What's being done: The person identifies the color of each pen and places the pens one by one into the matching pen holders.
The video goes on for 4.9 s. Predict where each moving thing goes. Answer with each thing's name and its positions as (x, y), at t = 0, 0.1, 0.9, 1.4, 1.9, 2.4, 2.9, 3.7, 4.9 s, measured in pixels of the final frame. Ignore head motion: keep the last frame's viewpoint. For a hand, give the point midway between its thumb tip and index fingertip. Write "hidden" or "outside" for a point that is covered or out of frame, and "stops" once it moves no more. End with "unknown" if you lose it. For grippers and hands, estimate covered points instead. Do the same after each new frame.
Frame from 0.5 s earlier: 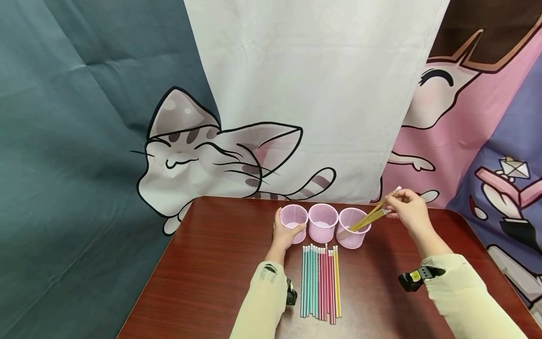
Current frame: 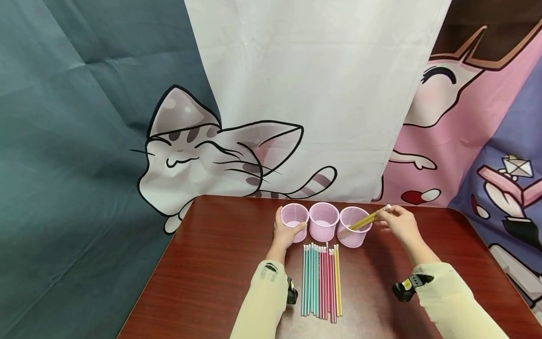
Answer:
yellow pencil: (339, 281) (339, 281) (339, 281) (339, 281) (339, 281) (339, 281) (339, 281) (346, 283) (349, 255)
right hand: (381, 213) (382, 214) (383, 218) (387, 219) (365, 238) (345, 259) (343, 263) (347, 267) (348, 236)

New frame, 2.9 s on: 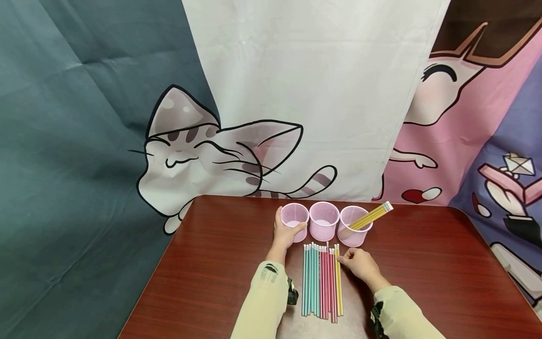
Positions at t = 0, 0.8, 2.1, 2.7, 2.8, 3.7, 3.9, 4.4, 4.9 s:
yellow pencil: (340, 280) (346, 283) (350, 255) (353, 236) (356, 231) (378, 204) (374, 211) (366, 220) hidden
right hand: (343, 262) (348, 266) (348, 235) (360, 216) (363, 213) (391, 193) (391, 202) (383, 216) (382, 218)

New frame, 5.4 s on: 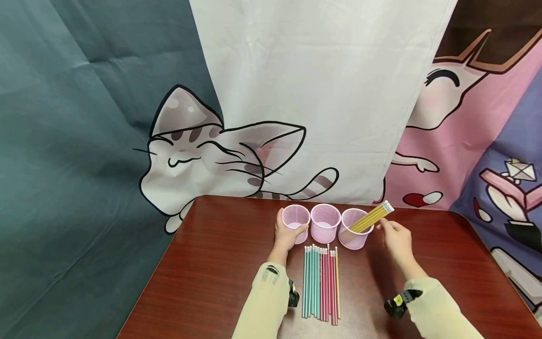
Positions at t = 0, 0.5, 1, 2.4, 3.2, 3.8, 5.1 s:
yellow pencil: (337, 282) (337, 282) (337, 282) (349, 279) (349, 259) (360, 234) (375, 219)
right hand: (380, 225) (344, 263) (342, 265) (346, 260) (351, 237) (365, 214) (391, 210)

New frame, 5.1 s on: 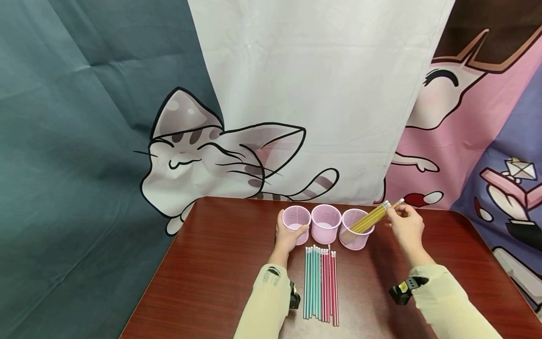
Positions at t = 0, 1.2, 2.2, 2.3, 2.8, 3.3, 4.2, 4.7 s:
right hand: (392, 210) (387, 220) (383, 222) (383, 223) (367, 230) (342, 260) (340, 271) (340, 272)

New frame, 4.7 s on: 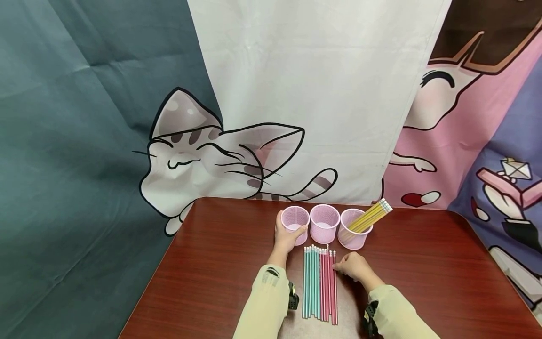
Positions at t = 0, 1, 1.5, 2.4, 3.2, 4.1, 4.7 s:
red pencil: (335, 288) (343, 288) (346, 283) (345, 266) (345, 244) (341, 207) (344, 207)
right hand: (338, 271) (341, 271) (342, 265) (339, 248) (341, 226) (348, 196) (355, 202)

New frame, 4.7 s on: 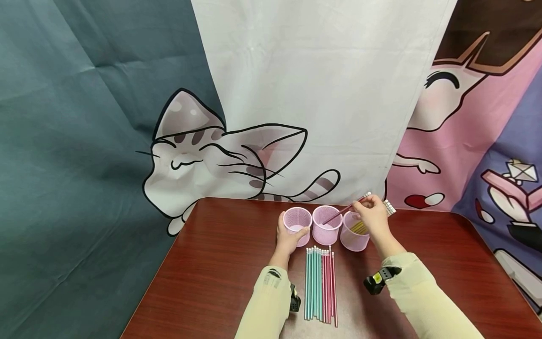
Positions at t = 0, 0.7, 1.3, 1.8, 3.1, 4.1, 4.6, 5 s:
red pencil: (346, 208) (338, 217) (335, 222) (335, 222) (334, 217) stops
red pencil: (335, 289) (335, 289) (335, 289) (335, 289) (335, 289) (338, 290) (341, 290) (345, 285)
right hand: (357, 203) (352, 210) (351, 210) (352, 210) (335, 256) (338, 271) (338, 270) (337, 264)

